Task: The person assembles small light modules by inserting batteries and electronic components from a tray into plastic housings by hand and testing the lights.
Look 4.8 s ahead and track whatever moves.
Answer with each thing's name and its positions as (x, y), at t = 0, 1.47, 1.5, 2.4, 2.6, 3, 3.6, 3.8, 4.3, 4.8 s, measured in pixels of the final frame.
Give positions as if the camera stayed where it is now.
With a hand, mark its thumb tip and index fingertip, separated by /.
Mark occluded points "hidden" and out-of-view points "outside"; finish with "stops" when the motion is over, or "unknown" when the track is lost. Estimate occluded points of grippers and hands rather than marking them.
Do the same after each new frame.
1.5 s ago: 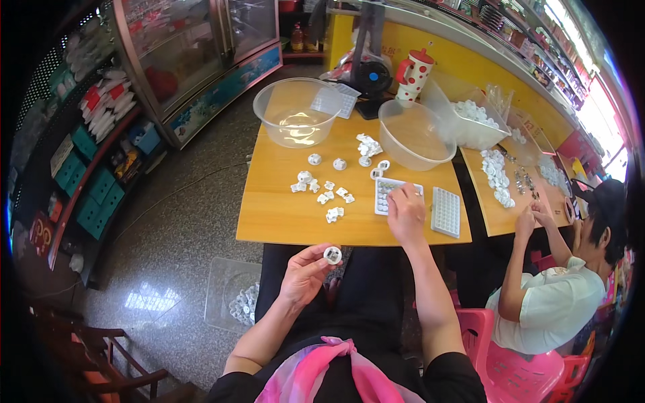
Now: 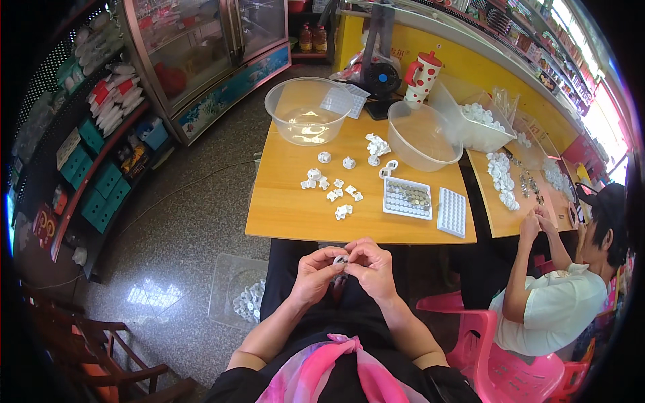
round white plastic light housing: (341, 262) (322, 254) (323, 253) (333, 261) (333, 261) (334, 263) stops
small white plastic cover: (348, 210) (355, 217) (356, 219) (336, 264) (335, 263) (335, 263) (334, 264) (335, 265) (334, 265) hidden
left hand: (341, 265)/(344, 254) (324, 260)/(326, 242) (325, 261)/(327, 242) (330, 271)/(335, 248) (328, 269)/(334, 248) (329, 271)/(335, 252) (328, 271)/(336, 253) (328, 271)/(337, 253) (329, 269)/(337, 253) (332, 265)/(340, 254)
right hand: (344, 265)/(349, 262) (353, 231)/(360, 220) (355, 236)/(362, 223) (342, 267)/(336, 257) (341, 266)/(336, 255) (339, 267)/(335, 256) (340, 268)/(336, 257) (342, 268)/(336, 257) (337, 269)/(335, 255) (348, 268)/(346, 256)

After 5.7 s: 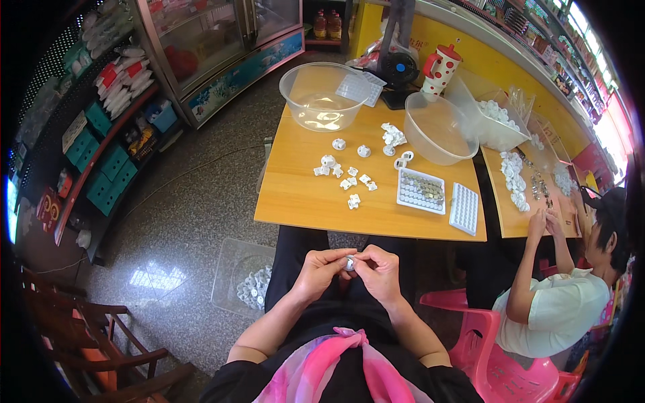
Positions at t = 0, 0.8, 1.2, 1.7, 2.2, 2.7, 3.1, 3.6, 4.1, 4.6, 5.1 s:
round white plastic light housing: (350, 264) (350, 260) (354, 266) (270, 246) hidden hidden hidden hidden hidden hidden hidden
round white plastic light housing: (364, 151) (364, 151) (364, 151) (364, 151) (364, 151) (366, 149) (359, 215) (376, 236) (361, 202) (368, 196) (367, 189)
left hand: (347, 260)/(356, 251) (349, 262)/(357, 249) (355, 268)/(363, 257) (270, 245)/(273, 238) (270, 287)/(268, 282) (287, 263)/(288, 256) (333, 232)/(339, 208) (357, 241)/(369, 230) (340, 207)/(350, 202) (349, 204)/(362, 202) (347, 197)/(362, 198)
right hand: (355, 261)/(354, 261) (357, 266)/(356, 257) (356, 264)/(359, 260) (366, 251)/(366, 249) (375, 215)/(376, 214) (366, 157)/(364, 148) (372, 208)/(361, 191) (379, 226)/(366, 216) (415, 192)/(415, 190) (411, 194)/(408, 192) (410, 194)/(407, 187)

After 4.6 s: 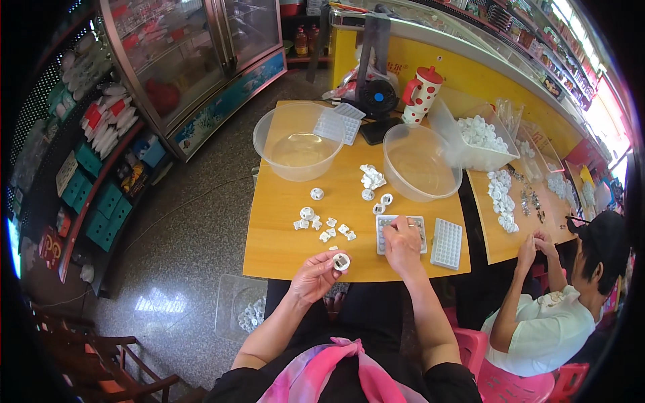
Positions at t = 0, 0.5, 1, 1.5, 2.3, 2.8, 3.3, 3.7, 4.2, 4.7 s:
right hand: (392, 236)/(389, 234) (391, 236)/(388, 230) (389, 238)/(386, 231) (368, 256)/(371, 249) (347, 263)/(338, 252) (409, 244)/(409, 241) (400, 234)/(402, 230) (384, 245)/(385, 244) (349, 265)/(348, 261) (351, 263)/(350, 261)

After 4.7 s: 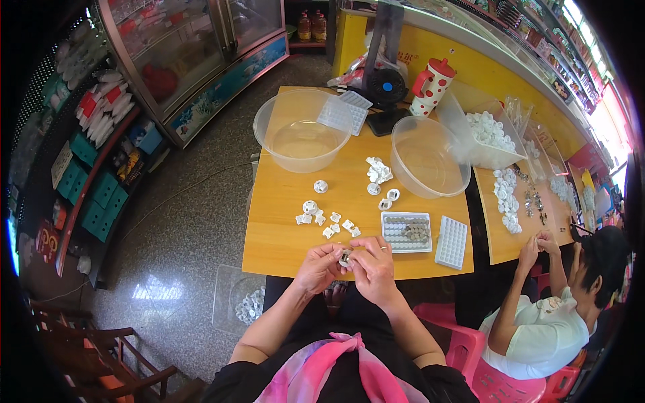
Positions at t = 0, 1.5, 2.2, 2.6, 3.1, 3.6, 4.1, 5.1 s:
round white plastic light housing: (346, 259) (339, 261) (340, 266) (337, 264) (333, 260) (321, 252) (328, 255) (327, 260)
small white plastic cover: (348, 225) (348, 225) (348, 225) (348, 225) (348, 225) (347, 225) (341, 249) hidden
left hand: (338, 249)/(348, 250) (339, 257)/(349, 255) (344, 264)/(352, 262) (339, 262)/(350, 260) (335, 257)/(343, 252) (319, 250)/(331, 240) (321, 255)/(331, 242) (320, 261)/(328, 254)
right hand: (355, 262)/(354, 259) (348, 268)/(351, 265) (350, 268)/(354, 269) (344, 269)/(349, 270) (346, 263)/(348, 262) (352, 232)/(354, 228) (351, 257)/(351, 252) (336, 269)/(330, 262)

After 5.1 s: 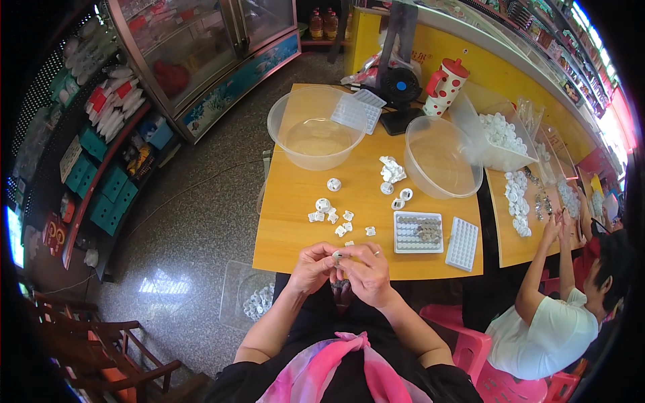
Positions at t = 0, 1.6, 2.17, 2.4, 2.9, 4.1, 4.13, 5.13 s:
round white plastic light housing: (322, 205) (322, 205) (322, 205) (322, 205) (322, 205) (322, 205) (322, 205) (350, 259)
left hand: (332, 260)/(340, 253) (343, 257)/(349, 243) (345, 257)/(351, 240) (345, 258)/(349, 239) (347, 262)/(352, 246) (269, 299)/(269, 298) (267, 301)/(268, 300) (343, 269)/(353, 247)
right hand: (348, 268)/(341, 260) (350, 262)/(352, 255) (355, 258)/(355, 249) (352, 259)/(352, 249) (352, 256)/(353, 249) (355, 254)/(354, 250) (349, 250)/(347, 244) (363, 255)/(350, 236)

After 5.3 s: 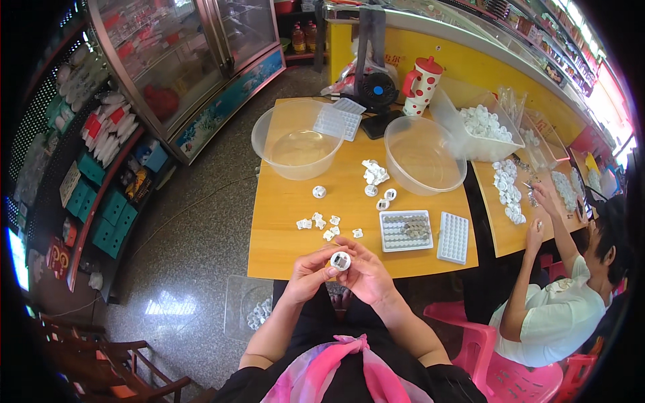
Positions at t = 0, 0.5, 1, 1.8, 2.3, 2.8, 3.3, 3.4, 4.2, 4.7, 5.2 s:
round white plastic light housing: (341, 262) (350, 256) (351, 251) (353, 252) (352, 252) (351, 252) (352, 253) (353, 253) (347, 253) (353, 252) (355, 254)
left hand: (336, 271)/(346, 255) (347, 265)/(350, 245) (346, 256)/(353, 241) (344, 252)/(355, 242) (344, 252)/(354, 243) (343, 252)/(353, 243) (343, 252)/(355, 243) (344, 252)/(355, 243) (341, 252)/(351, 244) (344, 253)/(354, 246) (349, 257)/(357, 250)
right hand: (350, 255)/(339, 240) (409, 236)/(409, 233) (396, 241)/(397, 237) (395, 242)/(395, 239) (388, 250)/(390, 247) (399, 240)/(401, 236) (396, 238)/(397, 234) (393, 239)/(394, 237) (388, 249)/(388, 244) (363, 262)/(361, 252) (364, 262)/(360, 255)

